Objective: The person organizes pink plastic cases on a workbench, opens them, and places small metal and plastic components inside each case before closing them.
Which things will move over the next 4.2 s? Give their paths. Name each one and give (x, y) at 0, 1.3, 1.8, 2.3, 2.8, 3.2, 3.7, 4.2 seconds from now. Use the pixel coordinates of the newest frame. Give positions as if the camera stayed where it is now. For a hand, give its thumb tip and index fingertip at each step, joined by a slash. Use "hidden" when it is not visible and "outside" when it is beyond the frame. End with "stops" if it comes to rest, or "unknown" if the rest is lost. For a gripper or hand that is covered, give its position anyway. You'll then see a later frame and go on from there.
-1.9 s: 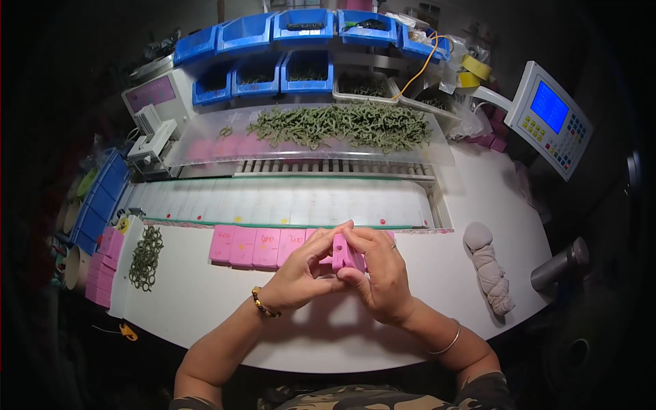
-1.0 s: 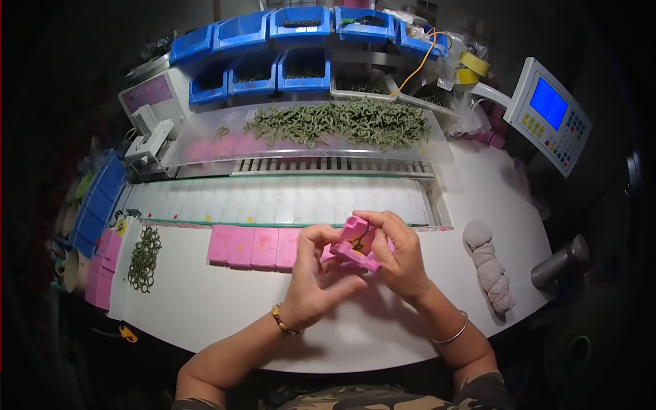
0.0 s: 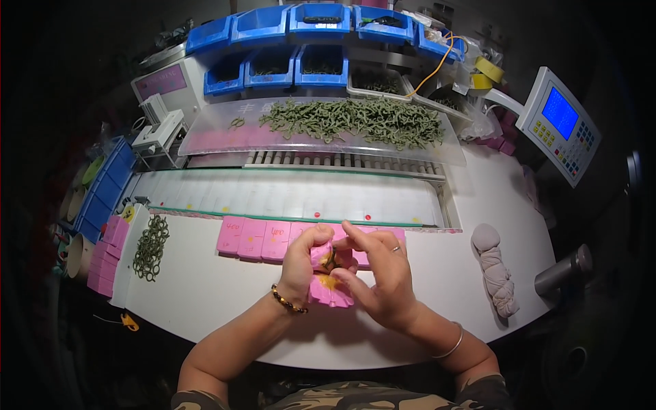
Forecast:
pink rubber mold case: (328, 279) (345, 284) (345, 281) (340, 266) (337, 283) (335, 285) (334, 282) (321, 262)
small green ring piece: (330, 260) (361, 245) (360, 252) (357, 249) (360, 238) (371, 225) hidden hidden
left hand: (324, 233)/(341, 238) (352, 251)/(350, 250) (355, 260)/(347, 255) (355, 258)/(352, 239) (349, 253)/(346, 237) (346, 251)/(344, 239) (342, 250)/(342, 240) (310, 218)/(317, 234)
right hand: (337, 273)/(346, 224) (372, 244)/(372, 237) (377, 252)/(383, 259) (368, 247)/(369, 253) (375, 235)/(376, 240) (385, 227)/(386, 230) (376, 91)/(383, 94) (373, 260)/(371, 244)

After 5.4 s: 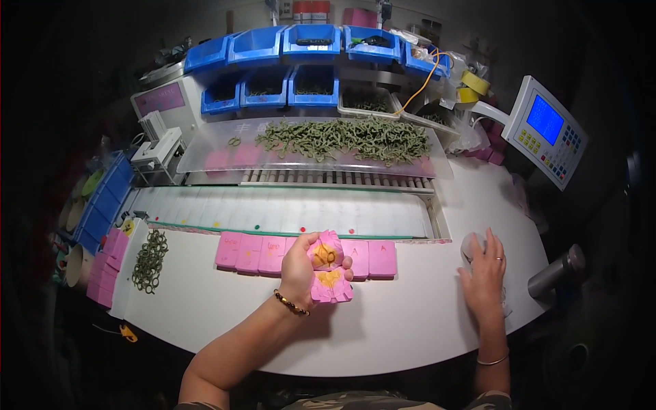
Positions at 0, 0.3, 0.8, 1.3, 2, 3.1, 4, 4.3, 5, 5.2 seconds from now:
pink rubber mold case: (329, 269) (341, 275) (331, 281) (312, 265) (341, 263) (263, 206) (251, 192) stops
tied white cloth pouch: (480, 264) (483, 258) (418, 285) (433, 275) (460, 276) stops
pink rubber mold case: (382, 258) (382, 258) (382, 258) (382, 258) (382, 258) (382, 258) (386, 253) (365, 281) (355, 314) (361, 298)
left hand: (315, 233)/(335, 247) (326, 240)/(348, 252) (310, 240)/(323, 238) (283, 222)/(313, 235) (323, 258)/(329, 243) (272, 217)/(254, 204) (344, 261)/(342, 245) (343, 286)/(360, 263) (350, 319)/(363, 299) (354, 313)/(366, 276)
right hand: (471, 270)/(478, 234) (479, 263)/(490, 226) (410, 287)/(389, 256) (425, 277)/(406, 253) (350, 271)/(350, 250) (386, 246)/(395, 209) (382, 275)/(382, 232) (372, 304)/(367, 250) (531, 190)/(542, 173) (491, 191)/(500, 172)

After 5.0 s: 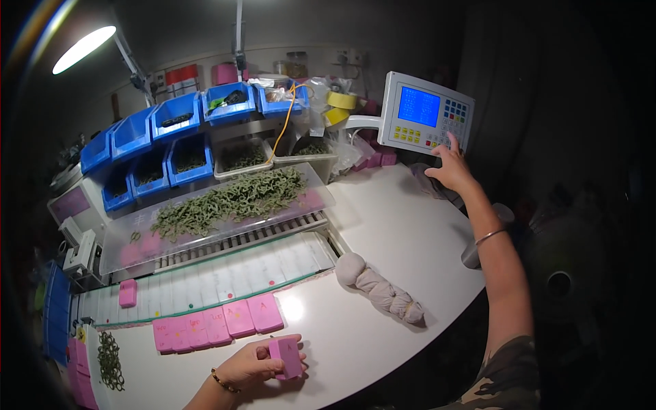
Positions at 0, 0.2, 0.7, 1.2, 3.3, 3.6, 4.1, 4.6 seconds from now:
pink rubber mold case: (286, 358) (280, 344) (246, 320) (243, 313) (265, 351) (265, 355) (255, 344) (261, 351)
small green ring piece: hidden hidden hidden (235, 314) (258, 315) (261, 319) (261, 322) (264, 303)
left hand: (285, 364)/(295, 341) (282, 358)/(285, 322) (271, 340)/(235, 281) (251, 330)/(233, 288) (260, 321)/(257, 321) (262, 322)/(262, 323) (259, 324)/(256, 319) (262, 323)/(251, 305)
right hand: (429, 176)/(435, 155) (378, 199)/(381, 178) (255, 343)/(238, 301) (255, 332)/(247, 292) (268, 313)/(266, 308) (273, 317)/(278, 315) (269, 318)/(271, 317) (273, 300)/(275, 301)

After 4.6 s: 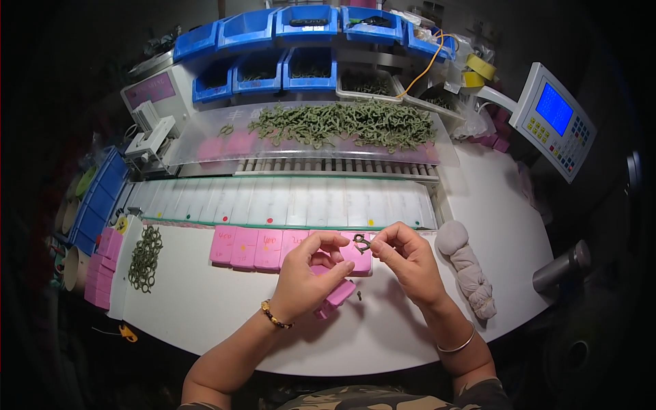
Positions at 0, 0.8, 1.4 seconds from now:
right hand: (374, 244)/(373, 245) (369, 242)/(370, 241) (351, 106)/(355, 104)

